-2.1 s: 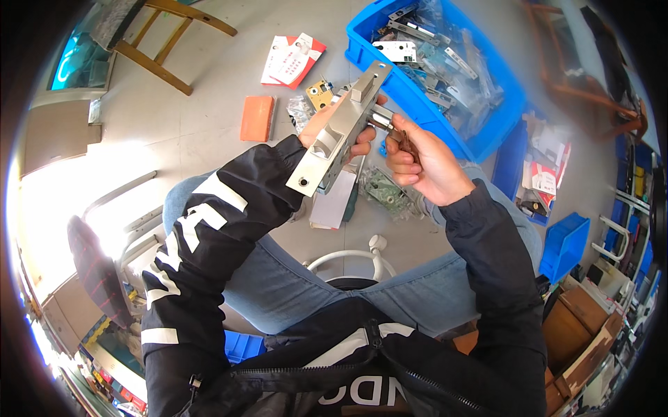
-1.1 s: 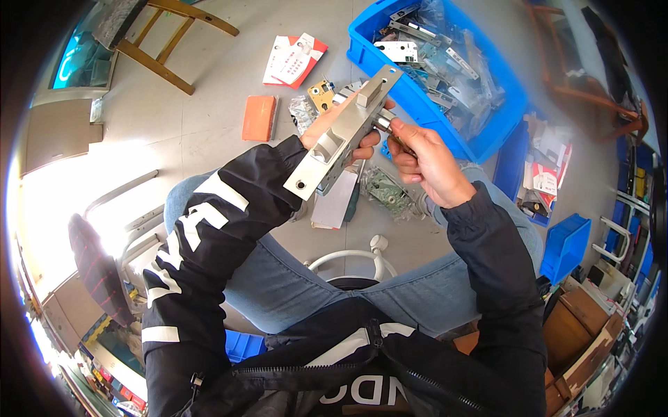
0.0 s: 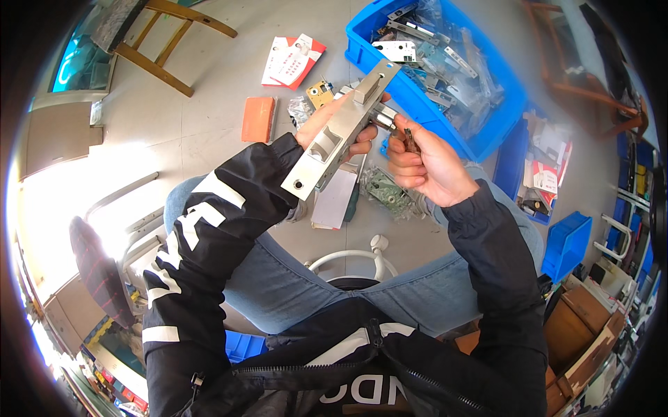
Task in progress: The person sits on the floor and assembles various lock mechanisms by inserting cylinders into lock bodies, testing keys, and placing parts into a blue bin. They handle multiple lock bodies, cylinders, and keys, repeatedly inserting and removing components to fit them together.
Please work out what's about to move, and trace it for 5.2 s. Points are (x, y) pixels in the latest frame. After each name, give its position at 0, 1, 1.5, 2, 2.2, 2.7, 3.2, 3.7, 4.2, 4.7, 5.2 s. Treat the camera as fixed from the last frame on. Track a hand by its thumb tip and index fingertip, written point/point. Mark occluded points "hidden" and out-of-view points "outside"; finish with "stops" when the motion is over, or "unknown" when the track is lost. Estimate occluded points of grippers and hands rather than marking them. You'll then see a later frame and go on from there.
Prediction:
silver mortise lock body: (341, 131) (344, 143) (351, 147) (349, 144) (352, 146) (336, 131) (335, 128) (339, 130) (334, 123) (331, 126) (324, 124)
silver lock cylinder with thumb-turn: (383, 116) (382, 129) (381, 135) (390, 125) (394, 125) (380, 113) (379, 112) (382, 114) (378, 111) stops
left hand: (357, 85)/(390, 96) (367, 92)/(390, 111) (369, 94)/(376, 118) (369, 77)/(393, 98) (376, 80)/(385, 108) (356, 75)/(387, 94) (353, 79)/(381, 91) (359, 77)/(386, 93) (351, 80)/(381, 91) (344, 82)/(383, 89) (339, 83)/(383, 85)
right hand: (401, 118)/(403, 148) (386, 146)/(385, 165) (380, 147)/(383, 160) (404, 125)/(416, 160) (409, 125)/(418, 164) (380, 137)/(393, 144) (395, 126)/(383, 144) (387, 136)/(399, 134) (389, 132)/(398, 122) (389, 131)/(389, 130) (394, 131)/(385, 135)

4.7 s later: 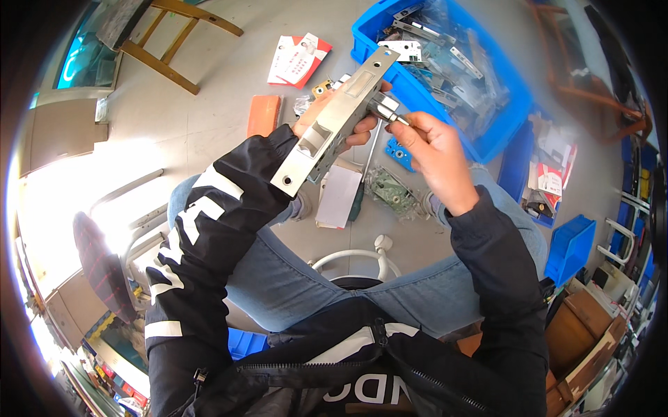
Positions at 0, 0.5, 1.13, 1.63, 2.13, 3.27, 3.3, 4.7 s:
silver mortise lock body: (336, 124) (329, 121) (324, 118) (334, 121) (342, 125) (354, 135) (354, 135) (342, 125)
silver lock cylinder with thumb-turn: (383, 107) (383, 106) (382, 105) (387, 106) (390, 106) (395, 116) (395, 116) (384, 104)
bunch of metal keys: hidden hidden hidden hidden (429, 145) (417, 148) (416, 148) hidden
left hand: (350, 80)/(389, 88) (344, 81)/(389, 84) (341, 72)/(392, 81) (341, 68)/(398, 83) (355, 65)/(397, 85) (369, 70)/(397, 85) (369, 70)/(397, 85) (362, 67)/(395, 81)
right hand: (395, 130)/(394, 129) (399, 129)/(391, 134) (405, 136)/(407, 129) (397, 136)/(410, 126) (398, 133)/(415, 122) (413, 115)/(390, 145) (413, 116)/(389, 144) (392, 148)/(398, 138)

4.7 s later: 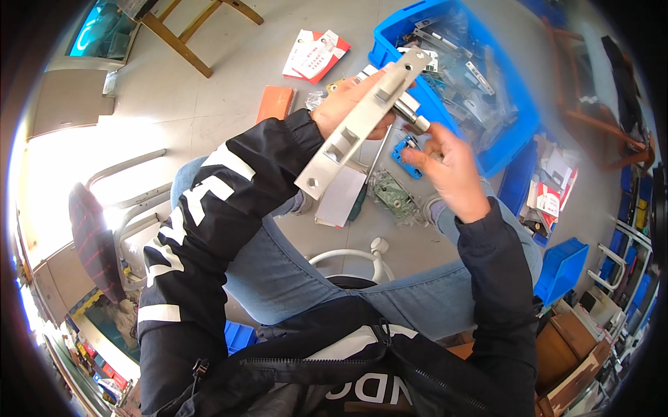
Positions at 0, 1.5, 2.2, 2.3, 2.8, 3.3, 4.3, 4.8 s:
silver mortise lock body: (362, 123) (376, 139) (373, 135) (374, 136) (365, 129) (382, 142) (395, 122) (394, 119)
silver lock cylinder with thumb-turn: (406, 108) (412, 120) (412, 120) (411, 120) (411, 121) (417, 126) (438, 103) (437, 100)
bunch of metal keys: hidden (431, 164) (410, 145) (435, 163) (420, 150) (433, 159) hidden hidden
left hand: (390, 69)/(418, 87) (396, 75)/(416, 94) (396, 73)/(418, 97) (397, 75)/(419, 98) (381, 59)/(423, 103) (403, 85)/(426, 104) (414, 95)/(425, 115) (419, 102)/(424, 108)
right hand: (407, 151)/(413, 142) (416, 148)/(409, 148) (420, 130)/(413, 143) (421, 129)/(413, 144) (424, 128)/(412, 141) (428, 127)/(415, 140) (440, 114)/(443, 117) (443, 114)/(440, 121)

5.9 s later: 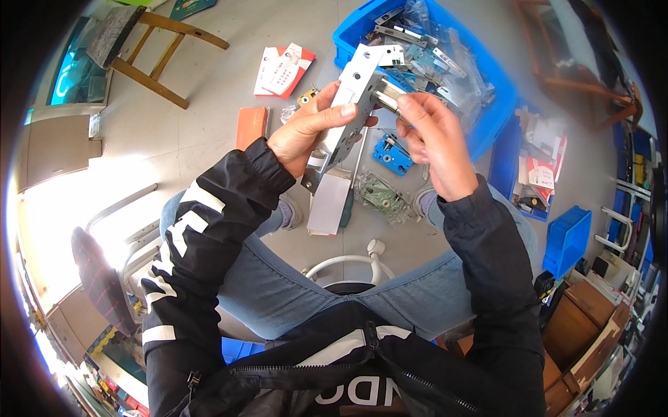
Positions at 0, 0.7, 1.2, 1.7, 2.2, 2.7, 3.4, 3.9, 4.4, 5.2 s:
silver mortise lock body: (348, 117) (346, 118) (346, 116) (346, 116) (345, 115) (339, 119) (341, 113) (347, 115) (377, 110) (378, 131)
silver lock cylinder with thumb-turn: (389, 96) (384, 90) (387, 91) (388, 93) (389, 92) (383, 94) (386, 89) (390, 93) (363, 77) (390, 111)
left hand: (357, 107)/(366, 88) (333, 79)/(368, 88) (339, 80)/(368, 86) (340, 82)/(366, 88) (356, 104)/(362, 81) (350, 102)/(366, 92) (350, 84)/(370, 86) (359, 102)/(373, 102) (379, 141)/(364, 73) (363, 158)/(382, 65)
right hand: (405, 101)/(398, 110) (398, 103)/(404, 122) (413, 100)/(413, 134) (412, 100)/(413, 130) (405, 110)/(406, 124) (402, 108)/(394, 116) (406, 102)/(398, 115) (415, 97)/(398, 123) (399, 109)/(386, 100) (389, 125)/(388, 89)

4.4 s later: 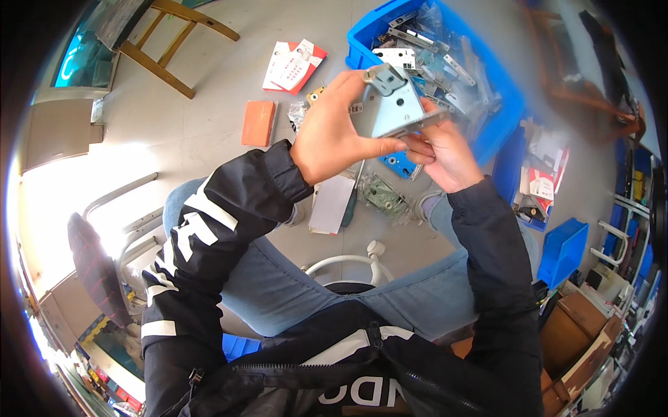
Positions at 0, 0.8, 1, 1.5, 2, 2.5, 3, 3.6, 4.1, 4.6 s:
silver mortise lock body: (395, 113) (394, 134) (395, 143) (450, 41) (453, 67) (482, 90) (516, 104) (518, 107) (503, 101) (483, 87)
silver lock cylinder with thumb-turn: (383, 79) (407, 115) (402, 116) (427, 79) (408, 94) (408, 91) (443, 103) (447, 106) (428, 96) (424, 108)
left hand: (395, 144)/(385, 76) (376, 159)/(405, 69) (377, 168)/(401, 84) (413, 87)/(410, 76) (405, 104)/(403, 84) (403, 111)/(399, 79) (428, 138)/(426, 93) (421, 134)/(419, 93) (430, 134)/(426, 74) (427, 84)/(419, 65)
right hand: (415, 114)/(403, 103) (407, 128)/(405, 93) (399, 124)/(388, 112) (462, 80)/(438, 68) (460, 122)/(444, 61) (471, 148)/(445, 65) (534, 163)/(467, 56) (534, 164)/(465, 56) (530, 149)/(462, 59) (540, 101)/(463, 60)

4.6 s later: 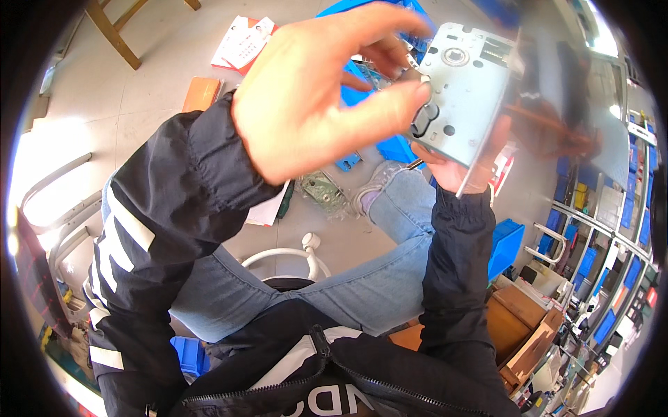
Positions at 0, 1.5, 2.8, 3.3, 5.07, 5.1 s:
silver mortise lock body: (464, 96) (456, 94) (494, 104) (465, 97) (370, 89) (369, 94)
silver lock cylinder with thumb-turn: (421, 109) (388, 82) (336, 71) (352, 75) (294, 69) (297, 72)
left hand: (435, 86)/(422, 63) (398, 102)/(388, 93) (365, 43)/(374, 71) (342, 37)/(389, 57) (347, 62)/(348, 63) (350, 68)/(349, 68)
right hand: (522, 121)/(446, 65) (458, 113)/(428, 90) (533, 120)/(476, 61) (533, 130)/(445, 60) (408, 108)/(418, 72) (406, 106)/(422, 68)

